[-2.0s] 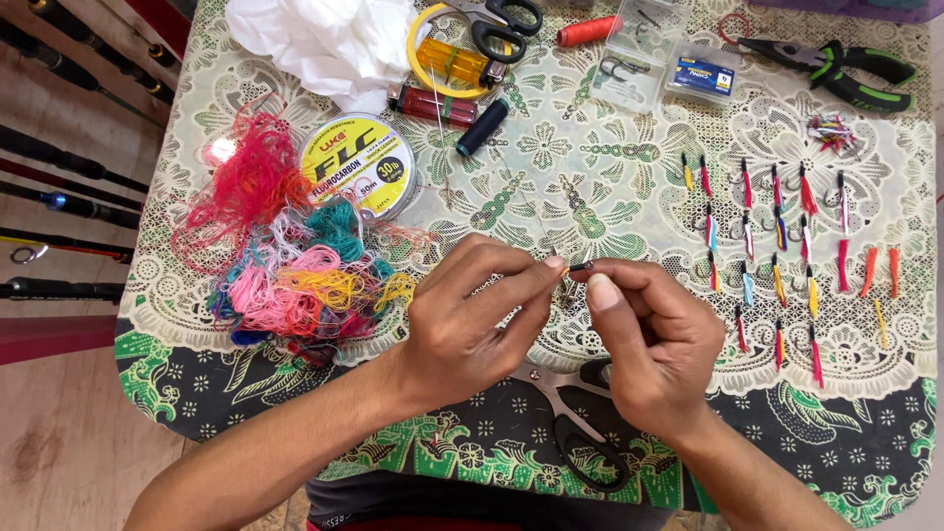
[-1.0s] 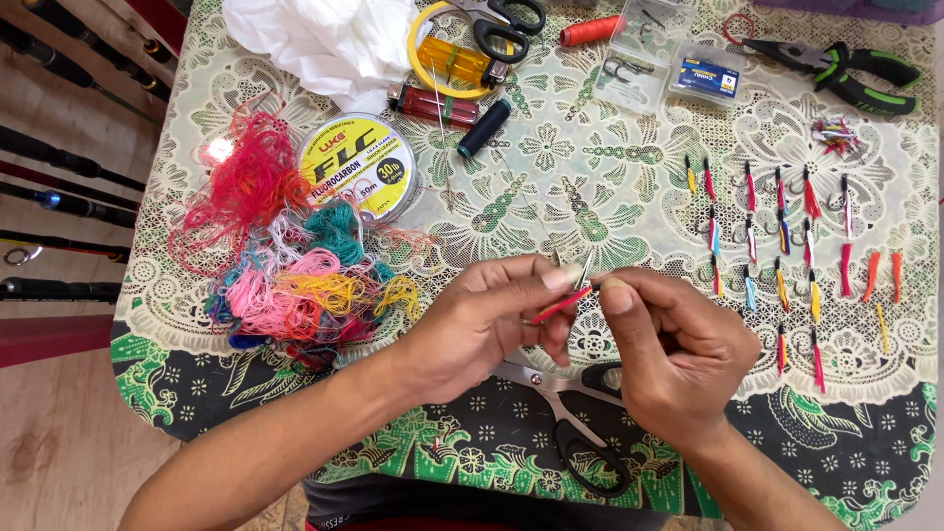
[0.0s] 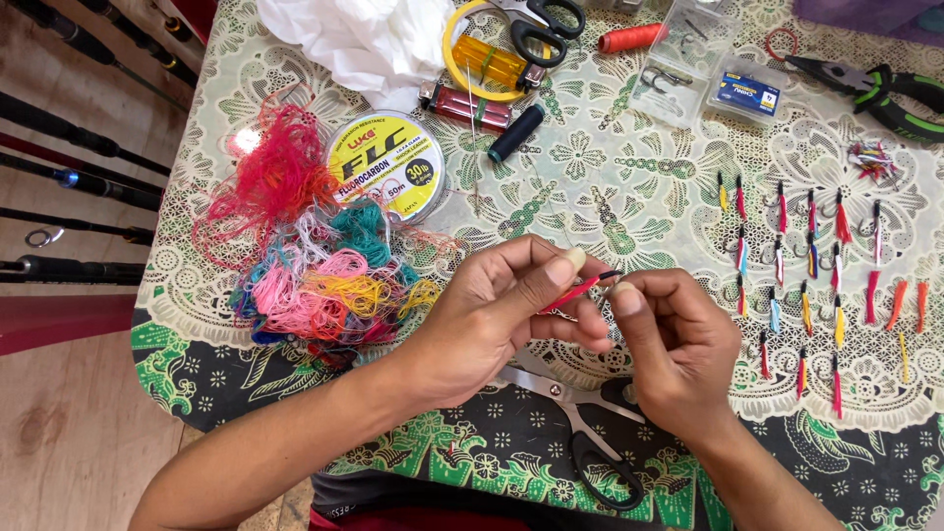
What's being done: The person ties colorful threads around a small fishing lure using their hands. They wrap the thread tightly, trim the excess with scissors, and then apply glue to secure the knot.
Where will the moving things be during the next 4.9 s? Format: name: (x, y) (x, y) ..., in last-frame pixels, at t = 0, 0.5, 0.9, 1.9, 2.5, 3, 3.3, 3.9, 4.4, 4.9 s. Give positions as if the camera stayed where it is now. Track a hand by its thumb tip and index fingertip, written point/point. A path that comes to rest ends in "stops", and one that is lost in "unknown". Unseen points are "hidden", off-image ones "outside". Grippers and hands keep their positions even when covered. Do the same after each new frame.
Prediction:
red and black fishing lure: (581, 289) (578, 295) (570, 284) (363, 304) (334, 312) (331, 315) (332, 314) (331, 315) (332, 314) (326, 319)
long thin needle: (475, 142) (475, 142) (475, 142) (475, 142) (463, 131) (466, 204) (468, 253) (469, 254) hidden hidden
left hand: (571, 269)/(602, 273) (573, 276)/(574, 291) (564, 263)/(565, 285) (355, 288)/(351, 314) (324, 296)/(330, 318) (320, 305)/(324, 327) (322, 302)/(323, 323) (325, 301)/(326, 322) (322, 301)/(327, 323) (317, 300)/(311, 332)
right hand: (625, 293)/(617, 296) (606, 302)/(601, 305) (601, 301)/(592, 291) (486, 183)/(498, 182) (460, 167)/(489, 171) (471, 207)/(478, 208) (489, 270)/(494, 272) (485, 271)/(488, 273) (527, 243)/(533, 254) (493, 207)/(499, 205)

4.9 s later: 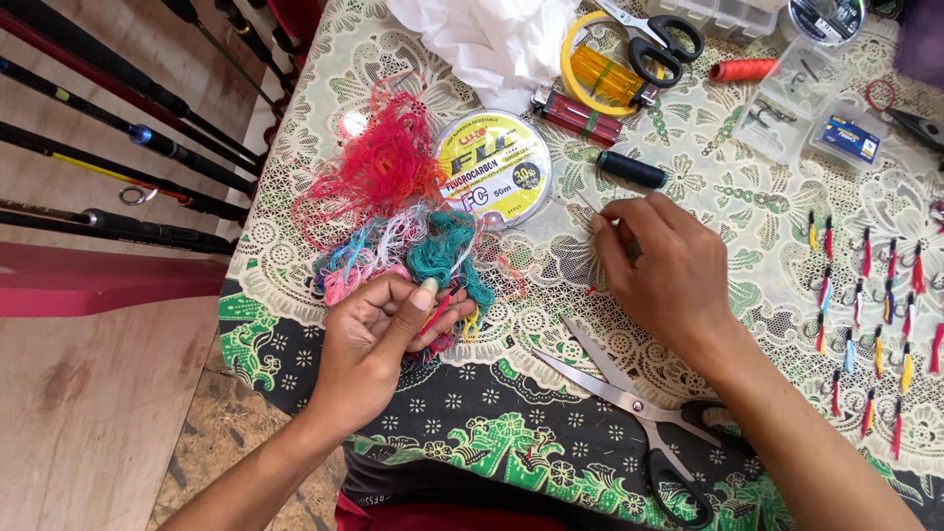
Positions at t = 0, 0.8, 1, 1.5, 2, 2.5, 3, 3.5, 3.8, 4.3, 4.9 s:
red and black fishing lure: (438, 311) (425, 315) (419, 319) (420, 313) (437, 307) (425, 300) (433, 318) (419, 329) (389, 337) (364, 338) (452, 265)
small white glue bottle: hidden hidden hidden outside outside outside (655, 98) (531, 266) (475, 284) (490, 293) (590, 232)
multicolored yarn bundle: (401, 265) (401, 265) (401, 265) (401, 265) (401, 265) (401, 265) (401, 265) (401, 265) (391, 273) (375, 285) (379, 276)
left hand: (432, 292)/(422, 323) (419, 291)/(432, 310) (412, 291)/(427, 310) (411, 287)/(426, 307) (429, 287)/(439, 306) (417, 284)/(421, 307) (422, 301)/(430, 325) (409, 309)/(424, 328) (373, 319)/(386, 337) (345, 325)/(354, 342) (441, 242)/(455, 267)
right hand: (600, 219)/(604, 217) (505, 242)/(519, 244) (508, 257)/(512, 258) (543, 281)/(542, 279) outside outside (665, 61)/(649, 92) (504, 280)/(510, 256) (451, 304)/(465, 287) (464, 311)/(483, 296) (572, 235)/(580, 229)

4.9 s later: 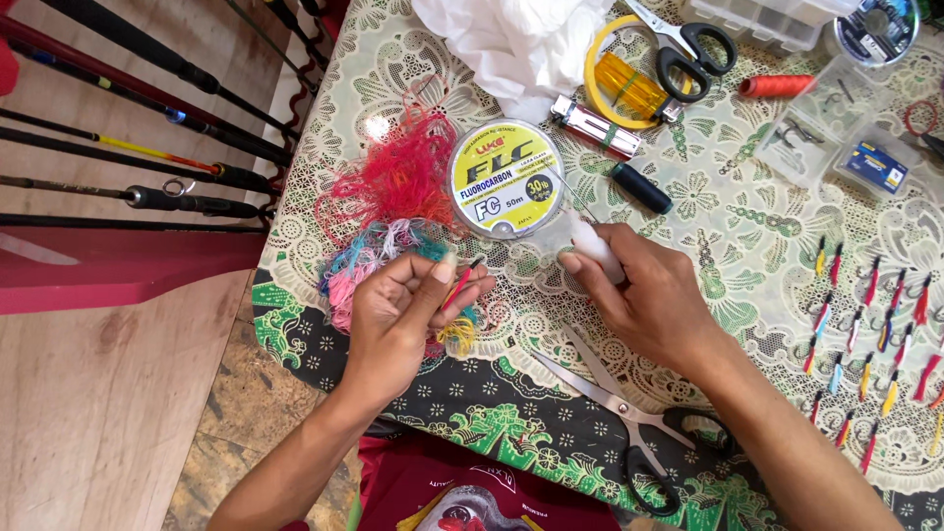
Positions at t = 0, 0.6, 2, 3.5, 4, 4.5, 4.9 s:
small white glue bottle: (594, 251) (585, 256) (593, 247) (659, 67) (647, 29) outside hidden
right hand: (576, 257)/(584, 249) (565, 258)/(572, 247) (572, 254)/(574, 239) (643, 73)/(665, 99) unknown

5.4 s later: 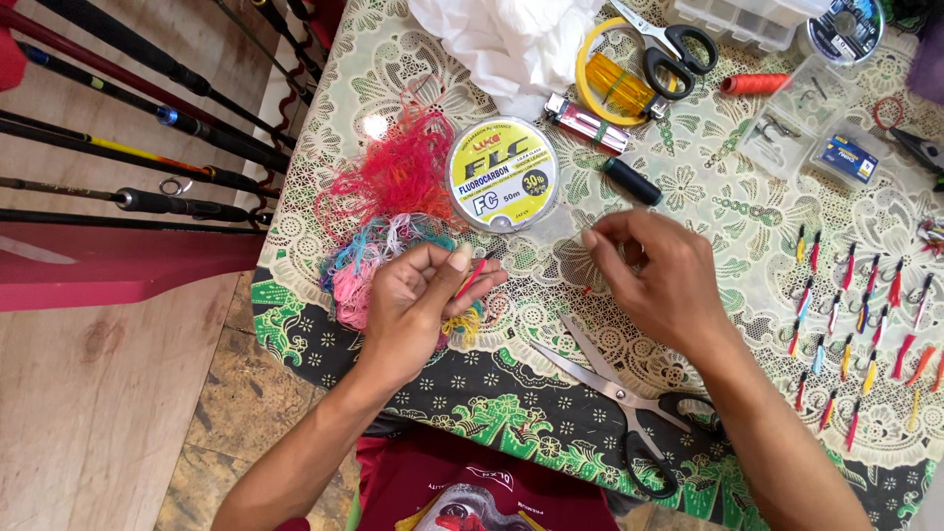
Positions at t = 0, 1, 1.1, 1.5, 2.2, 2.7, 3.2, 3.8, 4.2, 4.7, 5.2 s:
red and black fishing lure: (474, 276) (495, 276) (501, 278) (526, 301) (585, 330) (601, 302) (527, 244) (523, 248) (553, 263) (613, 311) (611, 321)
long thin needle: hidden (582, 245) (582, 244) (602, 278) (648, 358) (676, 328) (603, 249) (595, 245) (646, 285) (669, 352) (665, 358)
left hand: (466, 256)/(476, 273) (492, 254)/(503, 269) (495, 256)/(504, 273) (524, 287)/(529, 300) (570, 334)/(569, 333) (582, 308)/(582, 304) (521, 236)/(511, 263) (515, 246)/(508, 268) (545, 261)/(540, 278) (599, 313)/(596, 311) (596, 326)/(591, 327)
right hand: (592, 237)/(595, 237) (582, 244)/(583, 243) (583, 242)/(584, 242) (636, 324)/(634, 320) (652, 365)/(665, 367) (686, 346)/(689, 340) (604, 257)/(602, 254) (590, 255)/(591, 250) (650, 303)/(649, 296) (672, 364)/(681, 361) (672, 371)/(681, 368)

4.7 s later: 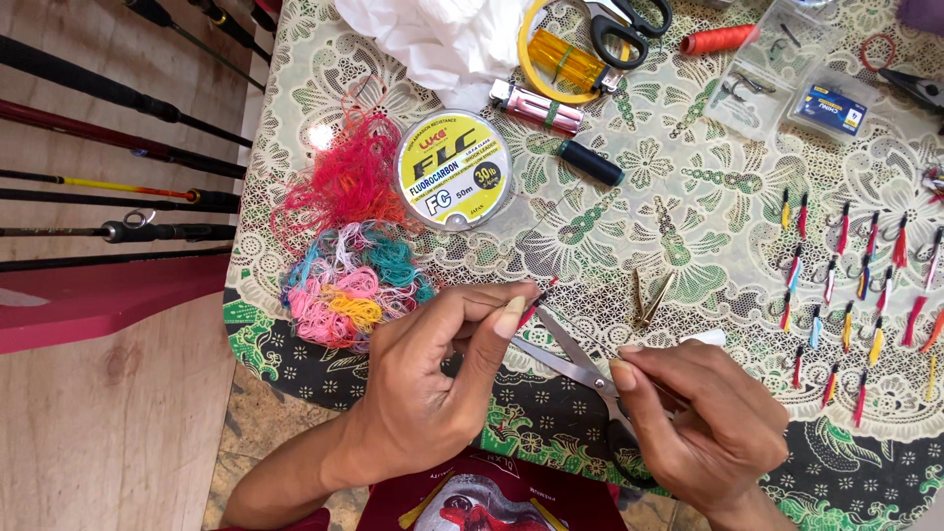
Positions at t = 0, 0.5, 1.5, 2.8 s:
red and black fishing lure: (528, 313) (526, 324) (424, 308) (572, 388)
long thin needle: (609, 347) (605, 352) (547, 241) (647, 408)
left hand: (509, 317)/(515, 313) (505, 331)/(510, 331) (406, 311)/(414, 326) (553, 394)/(558, 383)
right hand: (620, 357)/(630, 353) (621, 364)/(630, 361) (545, 244)/(549, 241) (663, 417)/(672, 413)

